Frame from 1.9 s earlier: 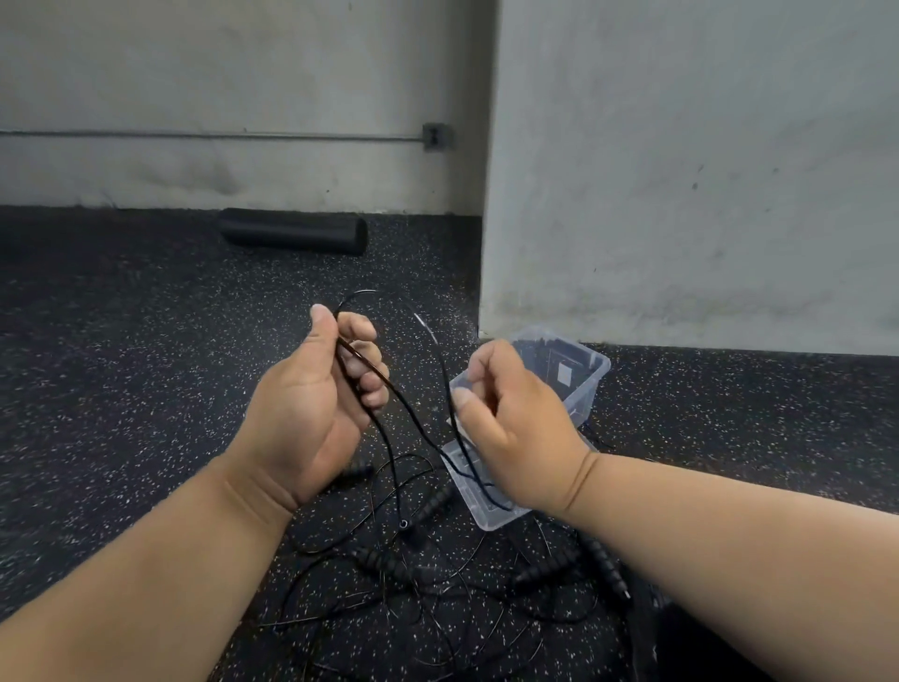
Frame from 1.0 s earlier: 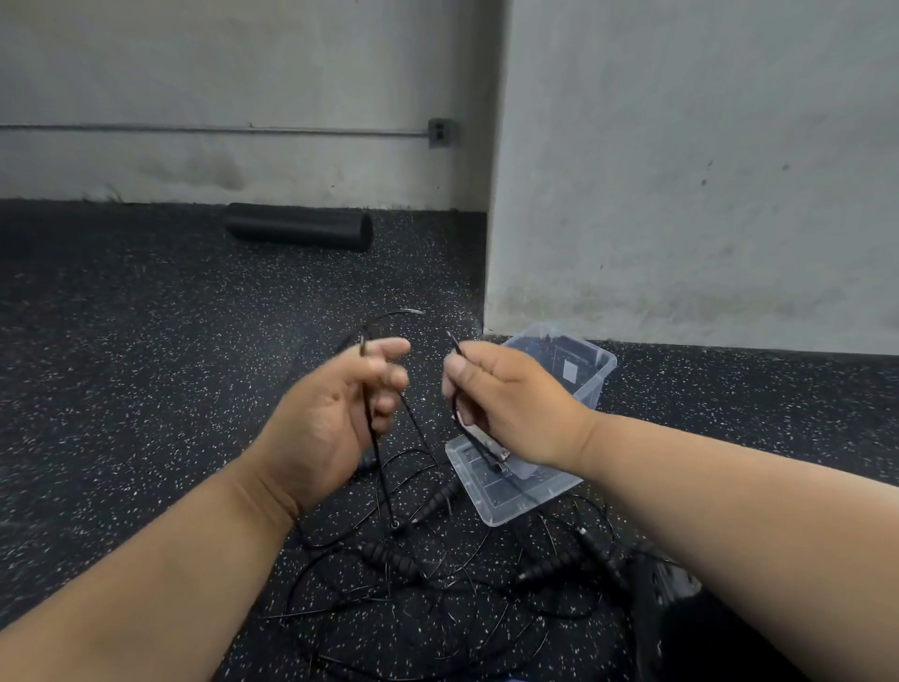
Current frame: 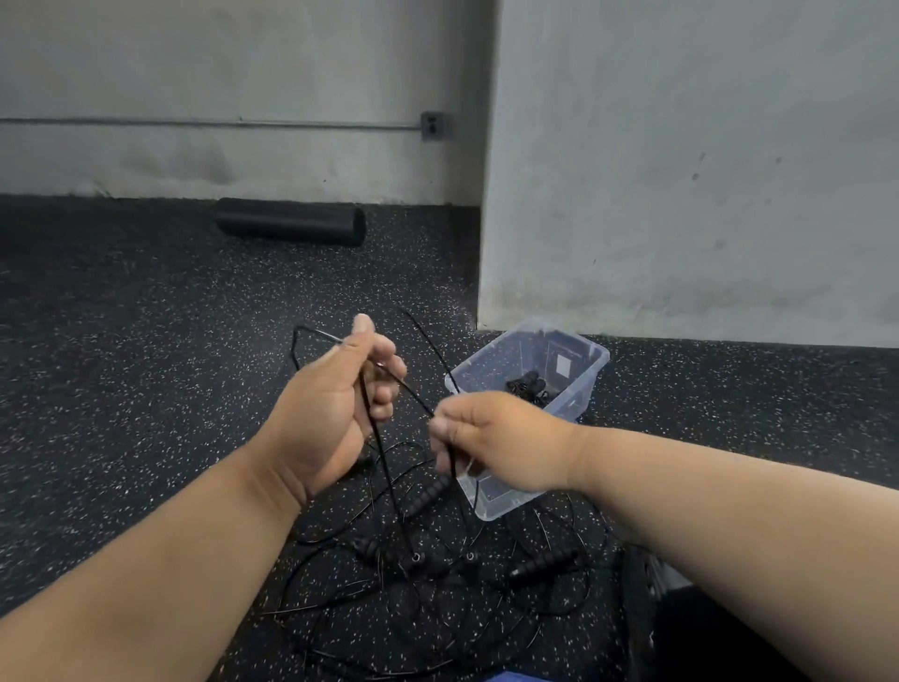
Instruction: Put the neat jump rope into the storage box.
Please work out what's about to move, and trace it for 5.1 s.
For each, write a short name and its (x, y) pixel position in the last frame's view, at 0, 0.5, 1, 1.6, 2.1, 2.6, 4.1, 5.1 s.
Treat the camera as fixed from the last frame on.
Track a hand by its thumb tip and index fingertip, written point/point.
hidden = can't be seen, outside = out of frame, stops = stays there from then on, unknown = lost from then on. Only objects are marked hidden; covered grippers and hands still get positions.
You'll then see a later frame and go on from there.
black jump rope with foam handles: (421, 464) (420, 472) (428, 476) (426, 486) (460, 444) (474, 503) (510, 490) (473, 420)
left hand: (370, 319)/(395, 354) (390, 347)/(422, 355) (383, 343)/(371, 334) (357, 327)/(336, 319) (227, 347)/(221, 334) (354, 359)/(306, 338) (423, 424)/(405, 457) (392, 408)/(412, 424)
right hand: (435, 425)/(443, 456) (413, 408)/(448, 438) (426, 469)/(454, 467) (400, 486)/(430, 497) (444, 440)/(473, 471) (422, 411)/(438, 446) (452, 491)/(446, 450) (475, 455)/(483, 427)

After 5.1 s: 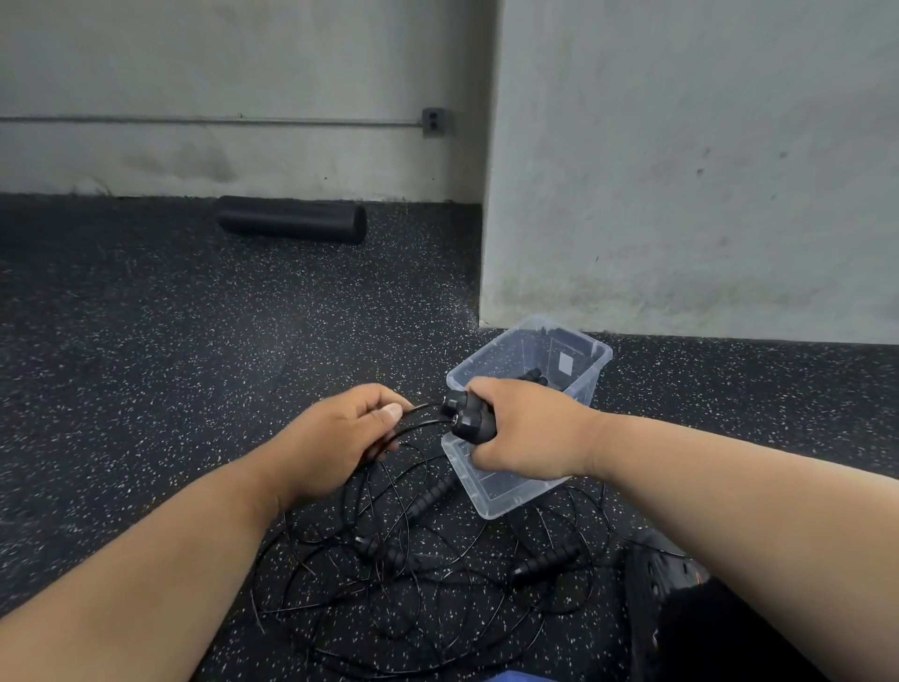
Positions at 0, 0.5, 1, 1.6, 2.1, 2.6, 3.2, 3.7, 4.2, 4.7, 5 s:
black jump rope with foam handles: (475, 419) (463, 433) (467, 444) (459, 410) (440, 424) (373, 353) (415, 429) (465, 451) (461, 471) (405, 417) (449, 460)
left hand: (393, 407)/(413, 424) (428, 420)/(440, 448) (461, 434)/(450, 461) (420, 414)/(416, 421) (427, 462)/(414, 426) (422, 366)/(404, 352) (414, 490)/(417, 446) (449, 516)/(458, 452) (423, 521)/(448, 468) (412, 470)/(403, 444) (423, 508)/(421, 478)
right hand: (477, 455)/(485, 427) (467, 463)/(469, 420) (478, 468)/(477, 431) (503, 438)/(502, 409) (471, 433)/(457, 394) (391, 517)/(357, 506) (461, 417)/(495, 412) (463, 367)/(475, 388) (455, 419)/(446, 399) (489, 340)/(540, 354) (471, 355)/(514, 363)

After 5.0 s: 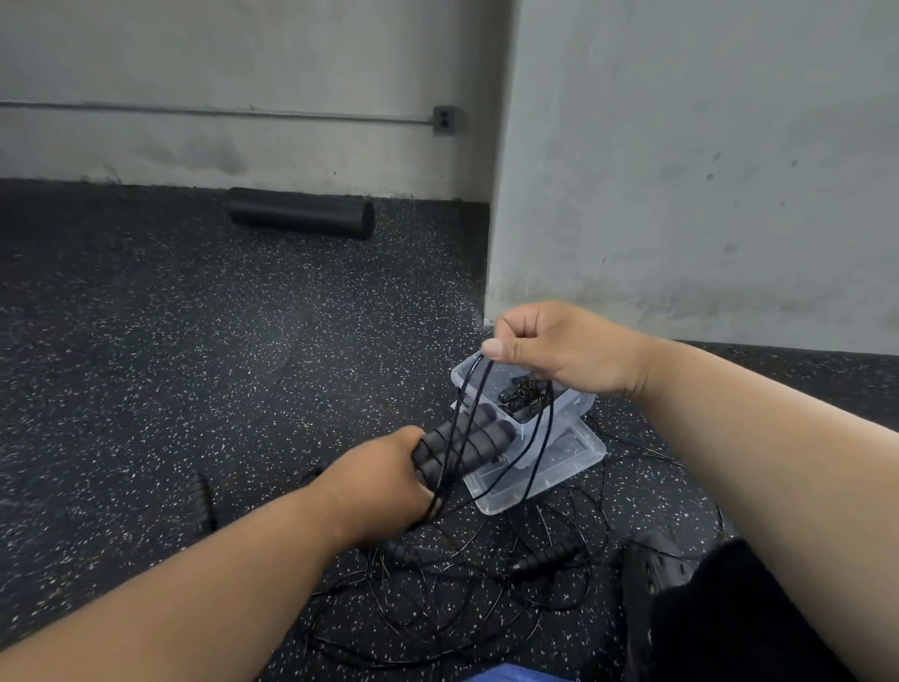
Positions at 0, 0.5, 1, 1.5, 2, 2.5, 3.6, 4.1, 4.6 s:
black jump rope with foam handles: (457, 450) (447, 384) (427, 388) (432, 401) (431, 410) (429, 399) (489, 422) (435, 429) (491, 473)
left hand: (430, 497)/(428, 467) (449, 445)/(435, 395) (411, 423)/(413, 371) (433, 459)/(415, 389) (443, 466)/(421, 399) (452, 460)/(423, 390) (492, 508)/(468, 392) (439, 490)/(423, 415) (466, 536)/(482, 446)
right hand: (482, 347)/(524, 357) (472, 390)/(483, 410) (403, 424)/(412, 434) (418, 462)/(443, 459) (430, 450)/(472, 455) (425, 436)/(460, 456) (484, 414)/(500, 425) (470, 463)/(482, 463) (466, 438)/(503, 422)

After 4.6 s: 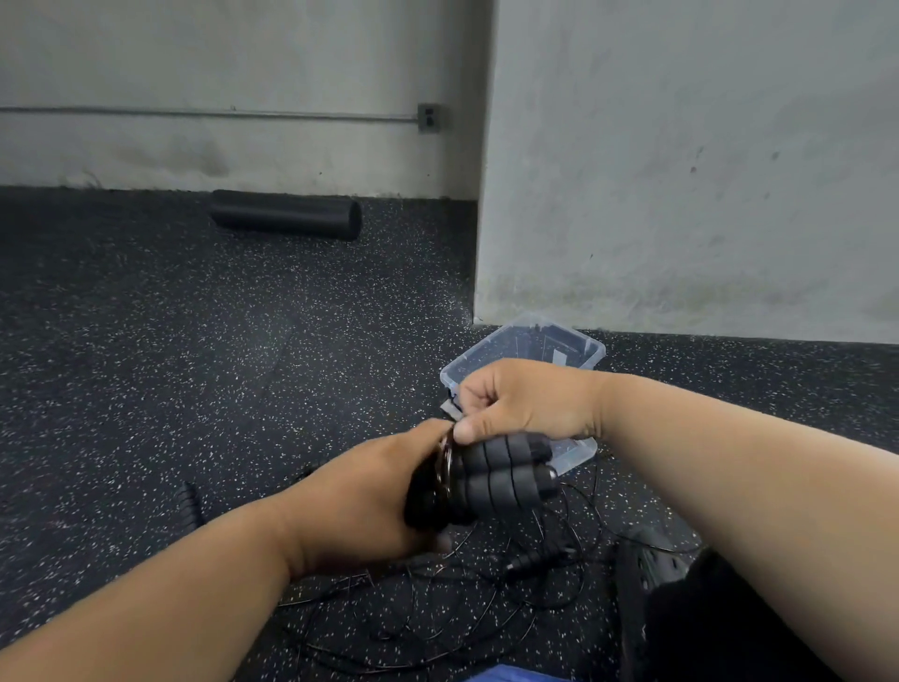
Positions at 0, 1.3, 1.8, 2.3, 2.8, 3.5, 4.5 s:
black jump rope with foam handles: (475, 478) (412, 391) (434, 489) (461, 436) (396, 435) (395, 378) (379, 392)
left hand: (450, 543)/(465, 451) (434, 458)/(410, 356) (427, 567)/(457, 452) (458, 533)/(450, 408) (392, 498)/(384, 412) (426, 438)/(399, 361) (423, 402)/(432, 397)
right hand: (448, 443)/(486, 425) (448, 418)/(459, 448) (460, 509)/(476, 468) (432, 410)/(461, 436) (421, 494)/(439, 497) (431, 436)/(453, 460) (438, 387)/(432, 409)

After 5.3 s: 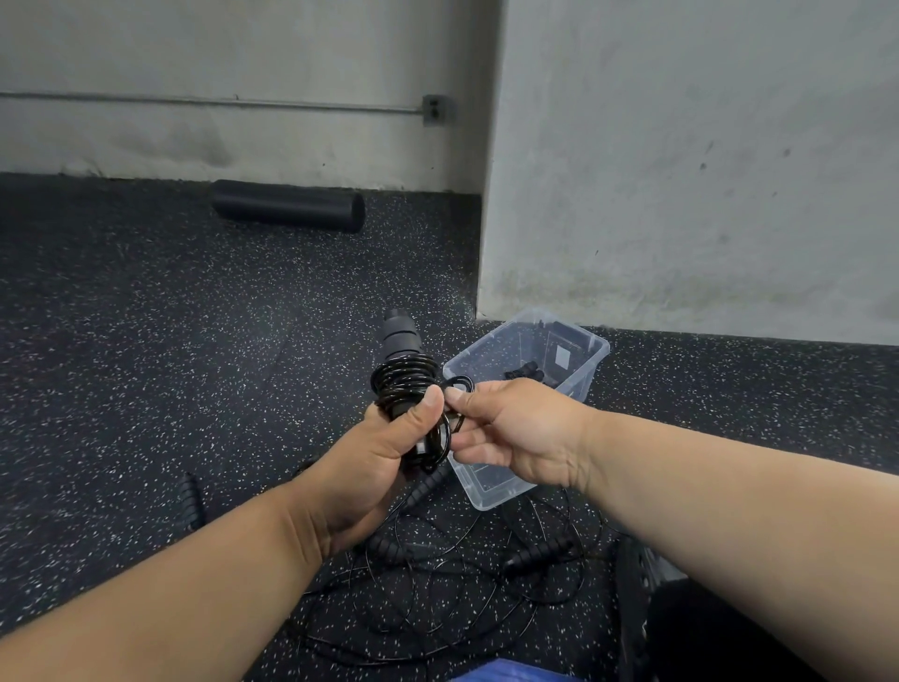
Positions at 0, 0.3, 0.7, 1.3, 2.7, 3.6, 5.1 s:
black jump rope with foam handles: (409, 389) (408, 391) (406, 385) (410, 386) (429, 413) (400, 389) (396, 380)
left hand: (442, 391)/(461, 393) (433, 393)/(463, 401) (419, 366)/(456, 391) (423, 368)/(436, 389) (464, 405)/(444, 416) (444, 394)/(410, 399) (429, 382)/(412, 385)
right hand: (439, 397)/(449, 405) (444, 402)/(443, 412) (449, 400)/(440, 405) (438, 402)/(432, 405) (478, 459)/(482, 464) (452, 415)/(441, 408) (432, 434)/(453, 430)

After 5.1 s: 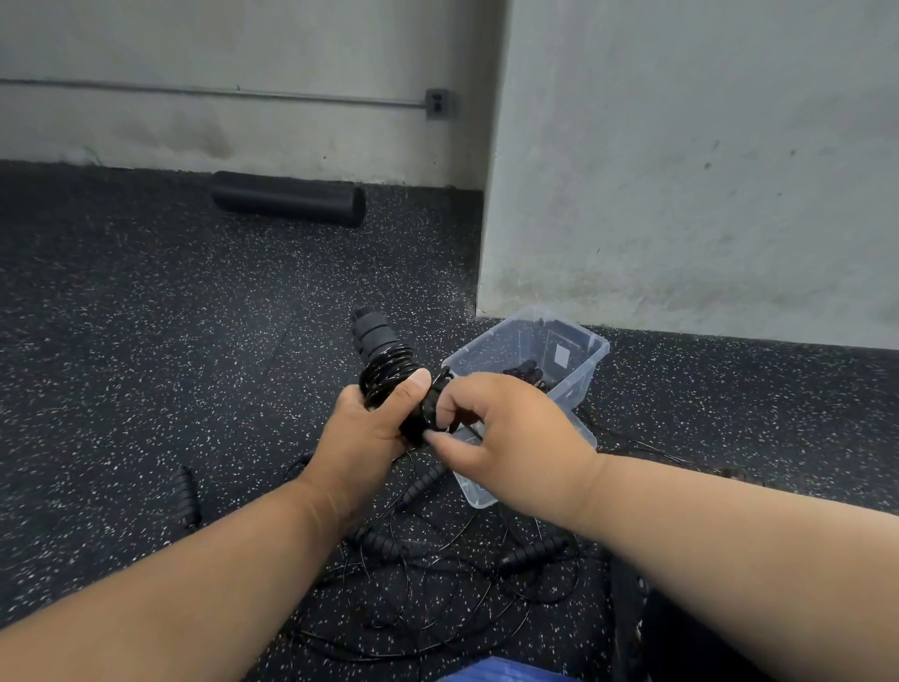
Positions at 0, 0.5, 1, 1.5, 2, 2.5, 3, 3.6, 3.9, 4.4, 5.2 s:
black jump rope with foam handles: (393, 377) (407, 374) (429, 397) (427, 402) (424, 408) (428, 400) (424, 405) (433, 414) (431, 419) (426, 442) (438, 445)
left hand: (426, 380)/(409, 382) (442, 405)/(425, 385) (427, 406)/(467, 410) (459, 413)/(451, 409) (432, 398)/(429, 385) (400, 370)/(381, 317) (390, 377)/(364, 297) (403, 394)/(450, 394) (401, 397)/(422, 409) (395, 409)/(382, 432) (432, 398)/(456, 382)
right hand: (428, 433)/(449, 428) (486, 338)/(489, 345) (458, 353)/(462, 371) (456, 350)/(457, 376) (454, 394)/(463, 402) (447, 389)/(455, 401) (448, 401)/(468, 413) (457, 403)/(452, 400) (461, 406)/(459, 404) (449, 406)/(441, 390) (461, 401)/(478, 382)

